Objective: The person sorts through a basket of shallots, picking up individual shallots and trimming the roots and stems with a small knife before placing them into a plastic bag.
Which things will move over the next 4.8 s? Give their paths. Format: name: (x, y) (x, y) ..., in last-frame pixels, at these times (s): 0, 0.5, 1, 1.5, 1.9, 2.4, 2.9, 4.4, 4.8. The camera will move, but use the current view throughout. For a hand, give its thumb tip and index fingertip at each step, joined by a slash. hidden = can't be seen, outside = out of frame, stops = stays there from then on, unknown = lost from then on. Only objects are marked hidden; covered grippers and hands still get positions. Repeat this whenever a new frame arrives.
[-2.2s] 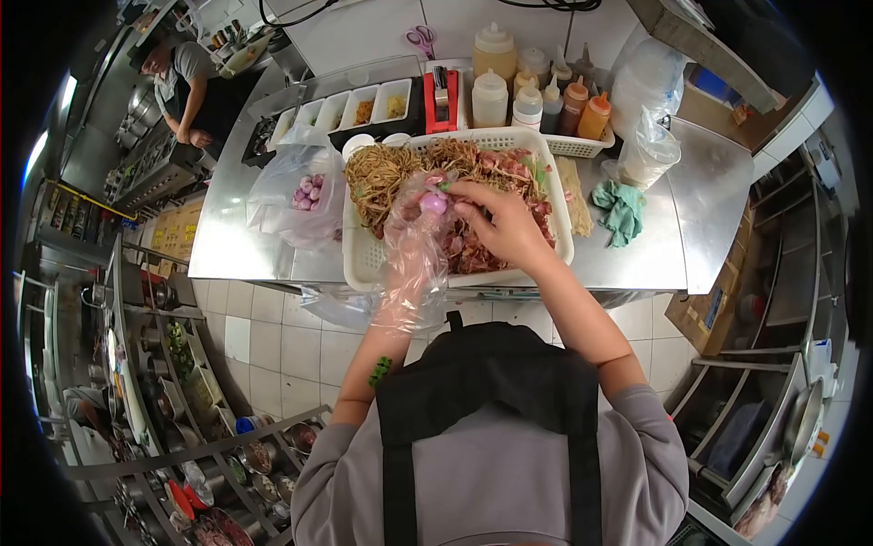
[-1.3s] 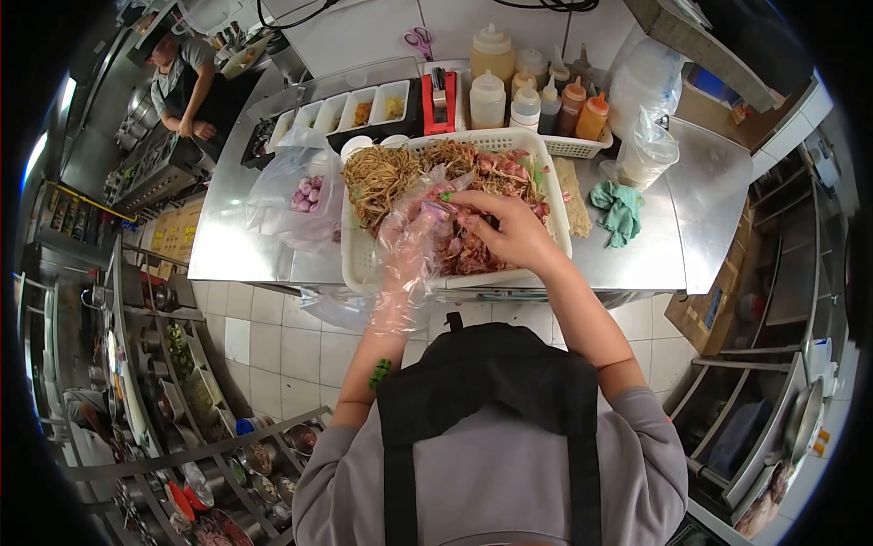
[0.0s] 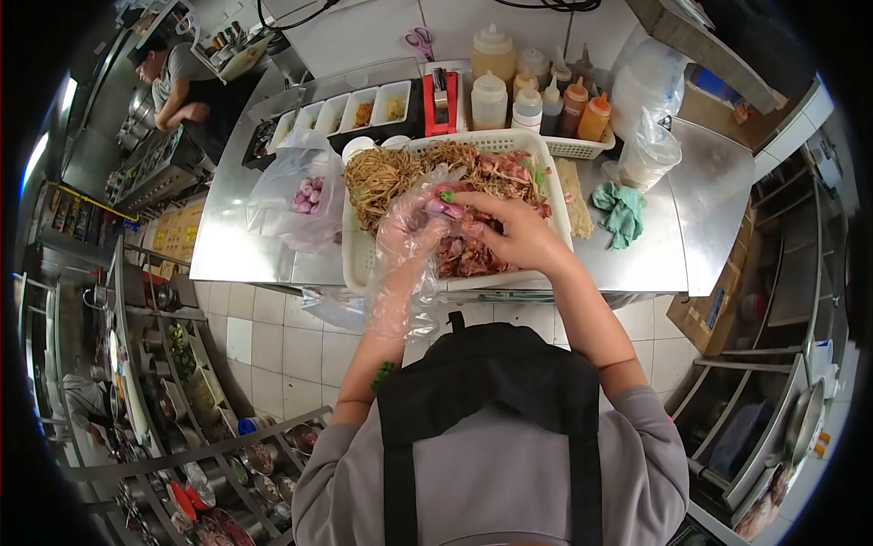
small paring knife: (457, 214) (460, 212) (469, 193) (457, 208) (466, 195) (460, 200) (463, 189) (452, 215) (459, 210)
left hand: (444, 222)/(435, 194) (447, 222)/(432, 187) (443, 215)/(433, 187) (440, 216)/(426, 190) (442, 226)/(430, 194) (441, 218)/(428, 186) (426, 209)/(417, 180) (433, 223)/(431, 188) (438, 219)/(435, 186)
right hand: (472, 230)/(454, 201) (467, 224)/(453, 199) (468, 201)/(459, 186) (461, 224)/(453, 201) (470, 205)/(462, 187) (463, 214)/(453, 193) (468, 209)/(461, 185) (469, 228)/(452, 205) (464, 220)/(452, 200)

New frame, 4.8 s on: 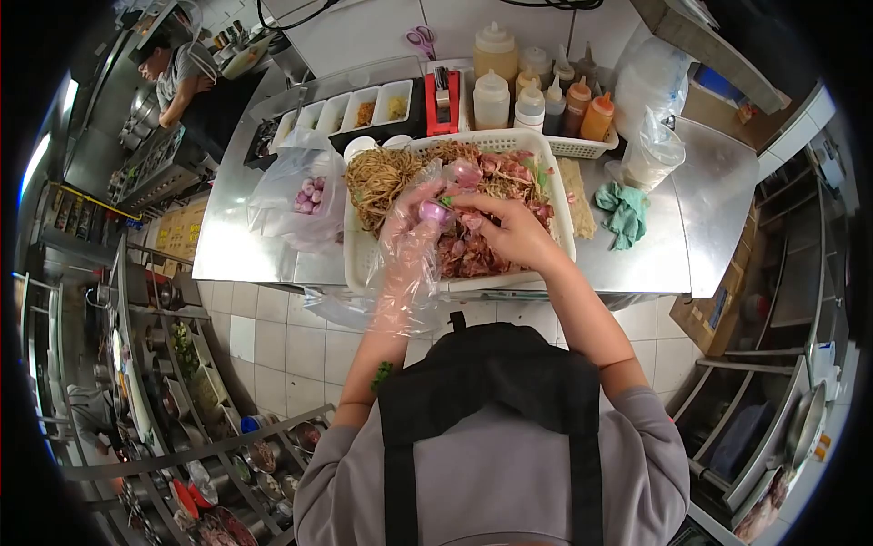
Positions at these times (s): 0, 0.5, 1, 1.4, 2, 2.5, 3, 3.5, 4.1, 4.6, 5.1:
small purple shallot: (431, 212) (439, 217) (426, 209) (426, 217) (428, 217) (405, 211) (303, 184) hidden hidden hidden hidden
small paring knife: (460, 212) (462, 213) (445, 214) (451, 214) (452, 219) (465, 180) (464, 184) (484, 235) (500, 220) (522, 180) (532, 184)
left hand: (439, 221)/(436, 187) (443, 224)/(445, 198) (428, 218)/(430, 188) (435, 223)/(431, 191) (444, 228)/(423, 179) (403, 206)/(409, 175) (306, 187)/(300, 162) (322, 181)/(299, 172) (405, 217)/(400, 208) (458, 211)/(453, 192) (453, 239)/(467, 230)
right hand: (465, 222)/(453, 202) (466, 223)/(450, 203) (465, 231)/(446, 207) (455, 227)/(443, 208) (463, 232)/(449, 210) (477, 197)/(474, 170) (478, 200)/(472, 179) (503, 248)/(497, 227) (513, 233)/(510, 220) (541, 206)/(538, 193) (549, 209)/(543, 190)

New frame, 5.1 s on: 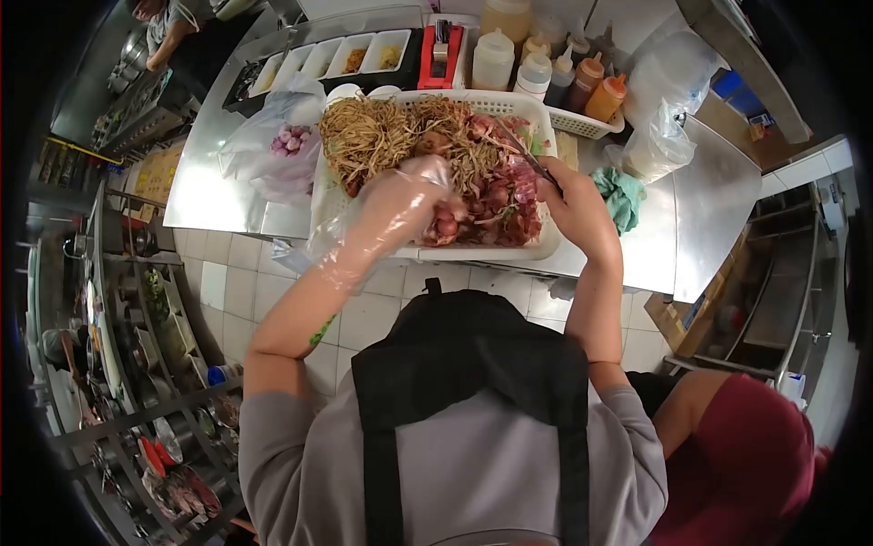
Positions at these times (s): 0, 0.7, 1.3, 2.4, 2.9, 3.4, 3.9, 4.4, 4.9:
small paring knife: (527, 156) (512, 169) (519, 169) (454, 189) (470, 135) (520, 133) (508, 128) (397, 225) (400, 193)
small reddish shallot: hidden hidden hidden hidden (437, 168) (487, 165) (424, 148) (398, 106) (408, 113)
left hand: (430, 203)/(446, 195) (455, 221)/(434, 215) (438, 215)/(436, 207) (406, 174)/(390, 170) (435, 160)/(443, 156) (467, 181)/(456, 142) (405, 141)/(427, 126) (378, 95)/(394, 74) (365, 100)/(391, 76)
right hand: (540, 185)/(538, 163) (535, 196)/(529, 172) (542, 198)/(531, 174) (471, 207)/(465, 197) (458, 182)/(469, 149) (484, 177)/(496, 151) (477, 159)/(484, 158) (399, 258)/(404, 246) (409, 222)/(411, 220)

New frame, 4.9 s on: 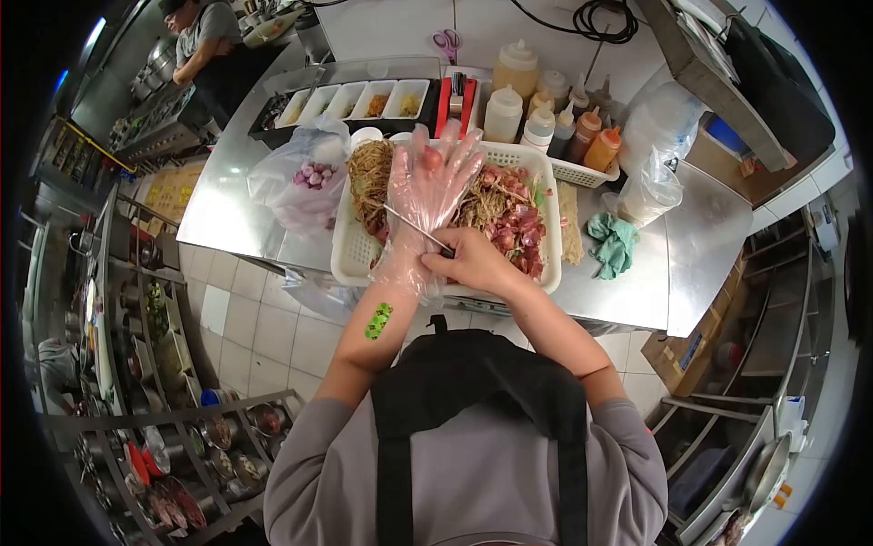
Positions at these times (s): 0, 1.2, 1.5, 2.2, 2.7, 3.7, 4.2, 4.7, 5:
small paring knife: (420, 231) (505, 161) (479, 169) (454, 199) (462, 200) (464, 191) (457, 204) (457, 202) (452, 188)
small reddish shallot: (432, 160) (485, 187) (465, 194) (443, 204) (452, 206) (455, 200) (447, 206) stops
left hand: (396, 145)/(420, 126) (459, 182)/(469, 161) (468, 191)/(466, 173) (433, 195)/(436, 182) (441, 198)/(447, 184) (439, 195)/(442, 180) (445, 202)/(450, 181) (443, 203)/(444, 187) (448, 199)/(452, 185)
right hand: (428, 257)/(428, 256) (480, 195)/(493, 174) (467, 208)/(478, 181) (466, 216)/(468, 190) (473, 215)/(469, 185) (469, 209)/(467, 205) (467, 220)/(466, 191) (455, 213)/(461, 195) (456, 207)/(465, 202)

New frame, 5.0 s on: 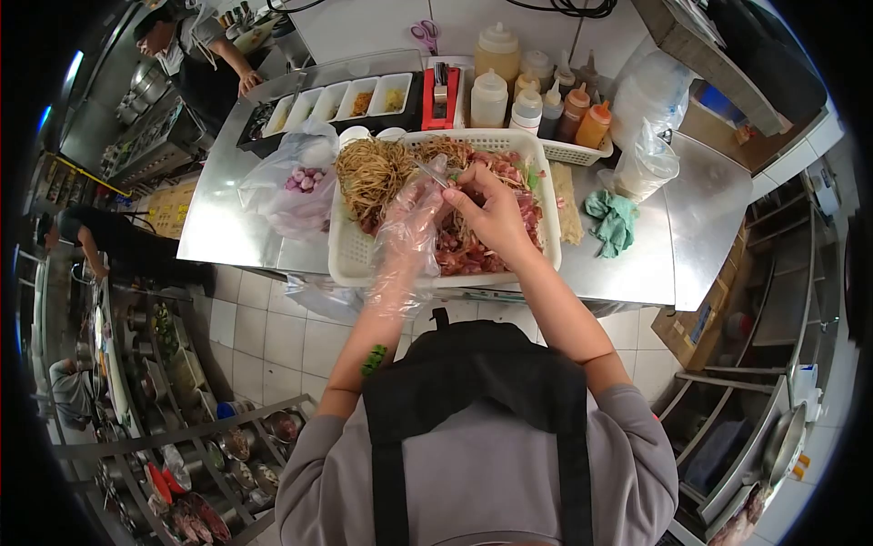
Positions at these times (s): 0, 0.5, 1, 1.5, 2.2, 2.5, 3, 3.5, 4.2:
small paring knife: (441, 179) (445, 183) (450, 191) (437, 196) (444, 192) (463, 181) (453, 196) (450, 195) (456, 182)
left hand: (438, 190)/(441, 175) (435, 192)/(436, 175) (422, 192)/(418, 172) (431, 197)/(420, 176) (428, 192)/(425, 173) (430, 195)/(431, 176) (441, 200)/(434, 177) (434, 194)/(438, 178) (432, 195)/(437, 183)
right hand: (446, 198)/(456, 192) (454, 195)/(459, 198) (460, 204)/(458, 183) (449, 214)/(444, 186) (451, 202)/(450, 188) (466, 190)/(462, 181) (465, 213)/(460, 187) (464, 212)/(460, 187) (463, 194)/(463, 176)

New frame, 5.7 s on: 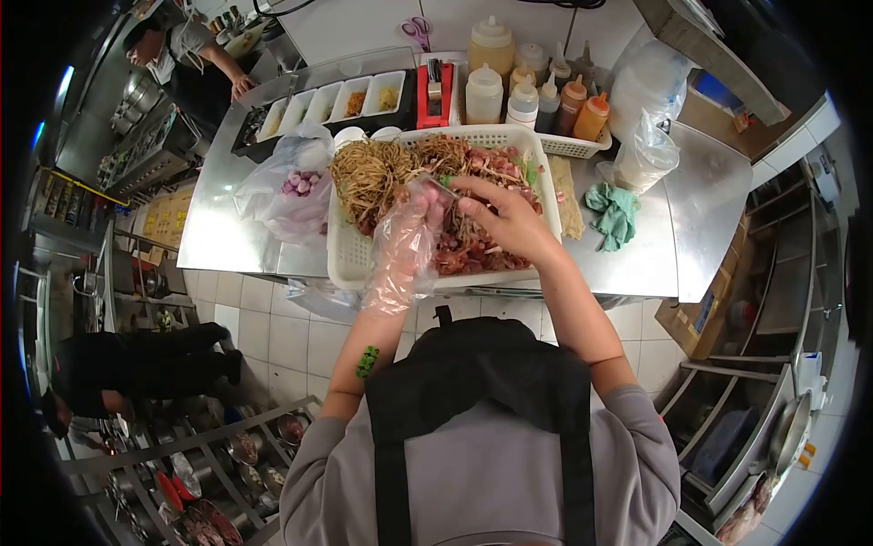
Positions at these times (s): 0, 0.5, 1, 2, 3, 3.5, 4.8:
small paring knife: (447, 191) (433, 201) (433, 203) (444, 200) (457, 190) (465, 182) (449, 185)
right hand: (461, 206)/(451, 185) (450, 218)/(439, 196) (451, 221)/(444, 190) (458, 212)/(452, 187) (462, 202)/(459, 184) (470, 197)/(471, 173) (457, 199)/(454, 179)

